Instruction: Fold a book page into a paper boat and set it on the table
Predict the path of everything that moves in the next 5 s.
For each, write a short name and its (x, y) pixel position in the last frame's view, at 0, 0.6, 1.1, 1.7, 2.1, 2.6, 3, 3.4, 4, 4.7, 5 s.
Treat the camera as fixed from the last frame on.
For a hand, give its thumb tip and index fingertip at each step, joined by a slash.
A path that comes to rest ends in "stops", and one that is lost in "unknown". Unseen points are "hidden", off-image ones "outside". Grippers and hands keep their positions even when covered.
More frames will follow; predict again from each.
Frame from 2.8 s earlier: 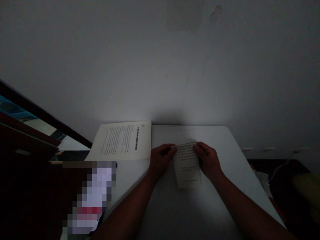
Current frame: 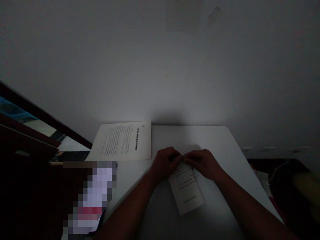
folded printed book page: (186, 186) (187, 191) (189, 187) (187, 169) (193, 169) (192, 172) (192, 172) (192, 175) (184, 175) (175, 172) (174, 172)
left hand: (181, 158)/(181, 159) (182, 160)/(182, 162) (181, 156)/(181, 158) (174, 149)/(174, 151) (177, 155)/(174, 156) (177, 156)/(173, 158) (177, 156)/(173, 158) (177, 156)/(176, 155) (177, 154)/(178, 151) (178, 155)/(182, 150) (177, 155)/(182, 150)
right hand: (184, 160)/(181, 159) (183, 164)/(183, 156) (184, 160)/(183, 150) (187, 156)/(185, 156) (188, 155)/(186, 154) (187, 160)/(184, 159) (186, 161)/(184, 160) (186, 161)/(183, 160) (186, 162)/(182, 166) (183, 159)/(181, 158) (183, 159)/(181, 158)

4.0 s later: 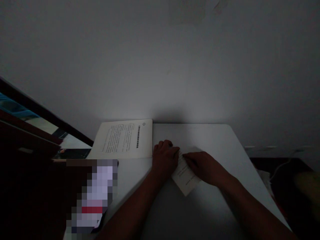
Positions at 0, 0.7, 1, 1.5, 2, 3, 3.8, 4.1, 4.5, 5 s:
folded printed book page: (186, 173) (176, 170) (175, 170) (175, 169) (175, 169) (176, 170) (175, 170) (176, 170) (177, 171) (175, 171)
right hand: (187, 160)/(184, 164) (184, 157)/(183, 156) (184, 157)/(183, 156) (184, 162)/(183, 156) (185, 169)/(182, 156) (190, 187)/(183, 156) (184, 154)/(183, 153) (184, 148)/(185, 148) (184, 150)/(184, 148) (185, 153)/(184, 153)

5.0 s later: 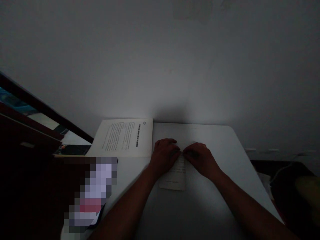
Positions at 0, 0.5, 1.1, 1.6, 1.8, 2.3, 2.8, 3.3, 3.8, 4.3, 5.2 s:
folded printed book page: (174, 172) (176, 173) (185, 161) (184, 172) (184, 173) (186, 169) (187, 173) (186, 156) (181, 151) (182, 153) (188, 150)
left hand: (179, 154)/(180, 150) (182, 152)/(180, 151) (172, 145)/(171, 143) (185, 154)/(186, 154) (186, 155)/(188, 155) (183, 152)/(184, 150) (186, 157)/(189, 155) (174, 151)/(178, 148) (165, 139)/(165, 139) (163, 139)/(163, 148) (168, 144)/(171, 141)
right hand: (185, 154)/(184, 153) (186, 154)/(185, 154) (199, 148)/(199, 149) (191, 152)/(192, 153) (191, 151)/(191, 151) (192, 152)/(190, 152) (191, 155)/(191, 158) (199, 148)/(199, 150) (194, 148)/(194, 150) (195, 149)/(195, 151) (202, 144)/(200, 141)

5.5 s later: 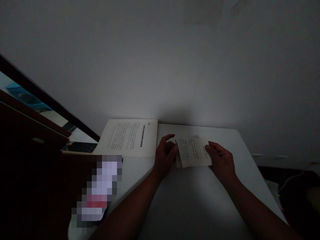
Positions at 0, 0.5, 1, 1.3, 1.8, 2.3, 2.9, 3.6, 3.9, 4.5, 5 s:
folded printed book page: (193, 153) (196, 153) (189, 146) (190, 148) (190, 146) (192, 146) (193, 145) (194, 145) (196, 143) stops
left hand: (177, 147)/(175, 138) (177, 143)/(176, 145) (174, 142)/(173, 146) (175, 145)/(170, 150) (180, 152)/(181, 153) (179, 158)/(180, 151) (181, 153)/(180, 152) (186, 157)/(185, 152) (196, 167)/(196, 152) stops
right hand: (207, 146)/(204, 143) (217, 142)/(211, 140) (189, 177)/(187, 157) (194, 167)/(189, 162) (195, 167)/(193, 166) (194, 162)/(192, 164) (197, 154)/(202, 162) (198, 151)/(202, 160) (199, 148)/(203, 157) stops

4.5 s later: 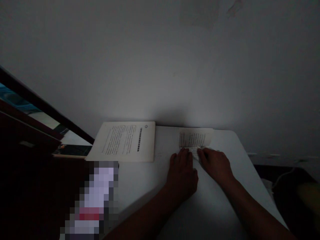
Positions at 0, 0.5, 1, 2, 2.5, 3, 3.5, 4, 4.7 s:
left hand: (196, 172)/(194, 154) (195, 171)/(193, 154) (195, 170)/(190, 153) (194, 170)/(188, 152) stops

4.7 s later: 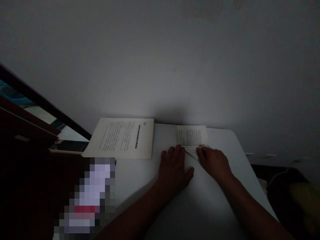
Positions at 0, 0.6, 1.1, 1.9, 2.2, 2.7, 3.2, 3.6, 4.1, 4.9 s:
left hand: (191, 168)/(184, 149) (192, 169)/(185, 149) (192, 169)/(187, 150) (192, 169)/(184, 150) (192, 169)/(185, 151) (192, 170)/(190, 156) (192, 170)/(185, 152) (192, 170)/(185, 151) (191, 168)/(185, 152) (192, 169)/(188, 152)
right hand: (198, 149)/(201, 157) (198, 149)/(201, 156) (198, 149)/(201, 157) (198, 150)/(201, 157) (198, 150)/(201, 157) (195, 151)/(201, 159) (191, 154)/(202, 159) (199, 161)/(205, 160) (199, 156)/(201, 154) (200, 151)/(201, 156)

